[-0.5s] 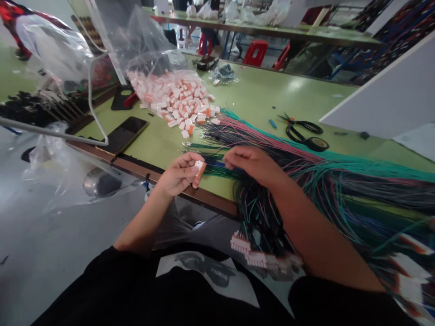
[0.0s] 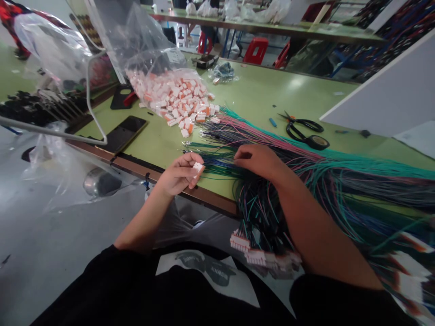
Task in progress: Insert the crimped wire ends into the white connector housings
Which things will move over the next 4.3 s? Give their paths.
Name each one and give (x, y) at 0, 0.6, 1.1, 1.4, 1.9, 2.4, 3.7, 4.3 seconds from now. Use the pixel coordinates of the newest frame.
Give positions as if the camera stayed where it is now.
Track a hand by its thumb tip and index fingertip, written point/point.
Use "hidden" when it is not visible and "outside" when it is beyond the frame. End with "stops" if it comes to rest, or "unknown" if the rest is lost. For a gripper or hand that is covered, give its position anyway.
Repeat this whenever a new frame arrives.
thin crimped wire: hidden (249, 139) (217, 168) (217, 168) (214, 169) (214, 169) (219, 186) (218, 177)
left hand: (199, 172)/(199, 165) (205, 166)/(207, 158) (204, 165)/(206, 157) (205, 166)/(206, 157) (208, 168)/(206, 159) (212, 171)/(206, 162) (203, 178)/(204, 169) (207, 169)/(206, 161)
right hand: (236, 161)/(235, 163) (245, 144)/(241, 146) (218, 165)/(215, 170) (217, 166)/(215, 172) (215, 168)/(214, 175) (215, 169)/(215, 175) (243, 150)/(239, 151) (268, 132)/(265, 137)

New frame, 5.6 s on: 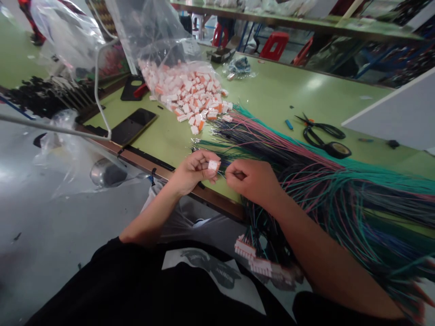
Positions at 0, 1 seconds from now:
white and orange connector housing: (213, 166) (217, 176)
thin crimped wire: (224, 179) (232, 195)
thin crimped wire: (226, 173) (233, 186)
left hand: (220, 172)/(216, 161) (220, 182)/(220, 171)
right hand: (230, 175)/(230, 181) (243, 157)/(239, 163)

